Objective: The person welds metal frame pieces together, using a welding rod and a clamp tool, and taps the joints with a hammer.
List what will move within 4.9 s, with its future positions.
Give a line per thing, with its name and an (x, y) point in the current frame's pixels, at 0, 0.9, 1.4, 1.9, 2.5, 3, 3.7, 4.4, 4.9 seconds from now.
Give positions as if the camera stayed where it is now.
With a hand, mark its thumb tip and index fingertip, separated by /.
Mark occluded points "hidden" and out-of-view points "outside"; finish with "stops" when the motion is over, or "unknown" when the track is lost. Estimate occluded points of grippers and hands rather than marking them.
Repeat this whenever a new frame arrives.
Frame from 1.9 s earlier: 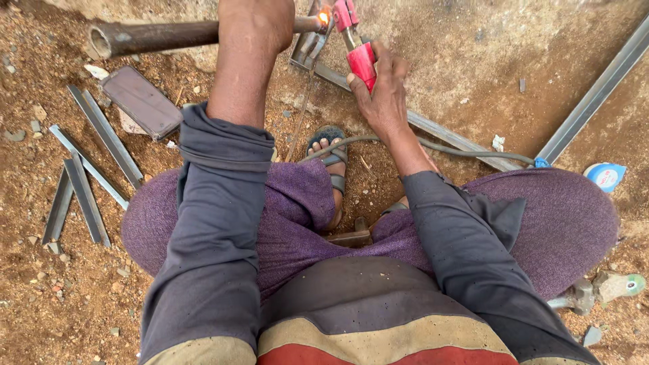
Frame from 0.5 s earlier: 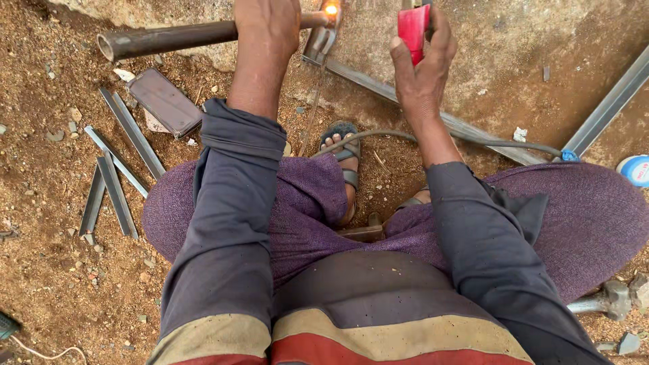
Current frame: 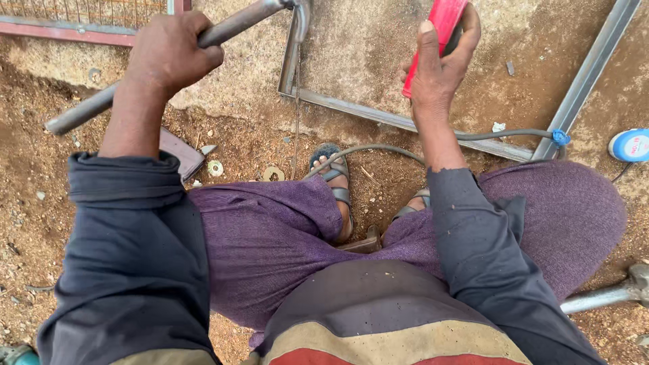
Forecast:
claw hammer with steel pipe handle: (221, 31) (265, 52) (268, 45) (269, 45) (267, 47) (267, 42) (275, 43) (253, 63) (275, 43)
red welding electrode holder: (442, 22) (394, 58) (379, 57) (389, 50) (394, 51) (385, 57) (384, 57) (379, 60) (378, 57)
left hand: (214, 53)/(205, 46) (253, 62)/(255, 59) (257, 53)/(256, 45) (258, 42)/(253, 37) (254, 39)/(257, 26) (258, 41)/(255, 27) (263, 32)/(264, 14) (261, 46)/(258, 23) (261, 45)/(259, 35)
right hand: (426, 32)/(464, 8) (386, 72)/(412, 44) (374, 71)/(396, 53) (383, 63)/(405, 47) (387, 62)/(407, 43) (382, 70)/(399, 48) (379, 71)/(397, 51) (376, 75)/(393, 50) (375, 70)/(393, 53)

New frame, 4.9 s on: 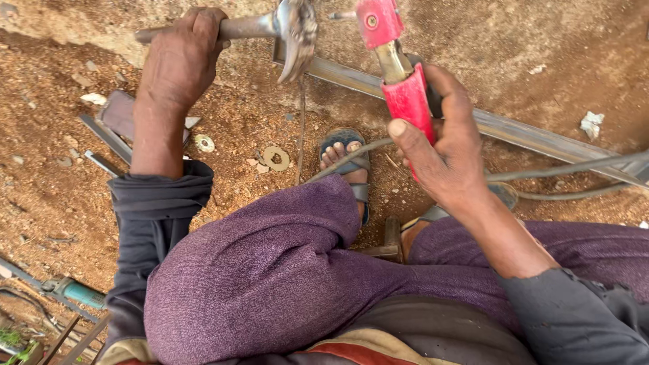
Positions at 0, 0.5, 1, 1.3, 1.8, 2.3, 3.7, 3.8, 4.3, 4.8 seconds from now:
red welding electrode holder: (404, 89) (401, 81) (383, 57) (378, 62) (373, 60) (371, 65) (370, 58) (371, 58) (370, 61) (368, 54)
left hand: (222, 35)/(215, 20) (227, 32)/(223, 13) (229, 26)/(223, 21) (229, 26)/(225, 28) stops
right hand: (398, 126)/(431, 69) (388, 111)/(423, 62) (374, 88)/(410, 40) (371, 89)/(405, 42) (369, 86)/(393, 49) (367, 90)/(391, 50) (366, 82)/(390, 43) (368, 82)/(390, 44) (367, 84)/(389, 47) (363, 76)/(384, 37)

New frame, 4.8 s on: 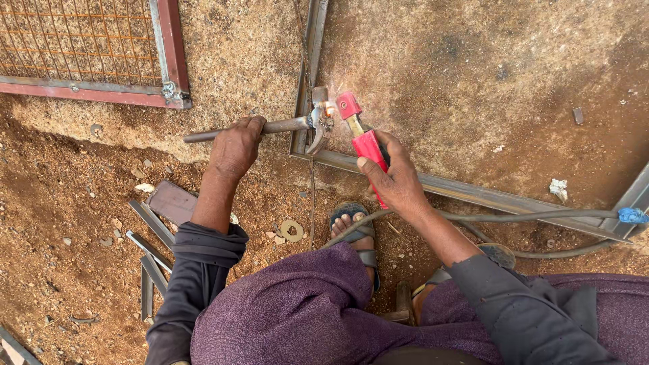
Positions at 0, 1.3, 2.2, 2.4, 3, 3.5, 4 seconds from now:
claw hammer with steel pipe handle: (275, 127) (276, 125) (276, 125) (276, 125) (277, 124) (279, 125) (287, 109)
red welding electrode holder: (365, 143) (365, 141) (366, 148) (368, 147) (368, 145) (367, 145) (399, 133)
left hand: (257, 131)/(261, 121) (260, 132)/(262, 123) (258, 133)/(263, 121) (259, 133)/(263, 121) (261, 131)/(265, 119) (264, 132)/(267, 122) (265, 112)/(266, 108)
right hand: (361, 159)/(377, 131) (362, 159)/(379, 131) (365, 164)/(381, 137) (365, 163)/(380, 135) (366, 162)/(382, 136) (366, 162)/(383, 135) (393, 147)/(414, 116)

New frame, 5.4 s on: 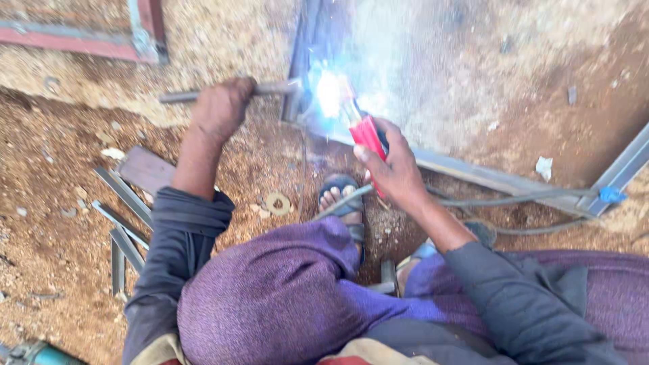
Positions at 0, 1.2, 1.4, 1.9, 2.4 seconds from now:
left hand: (244, 92)/(248, 89) (240, 107)/(244, 96) stops
right hand: (361, 151)/(376, 121) (349, 153)/(364, 122) (350, 152)/(364, 122) (350, 154)/(363, 124) (368, 139)/(381, 112)

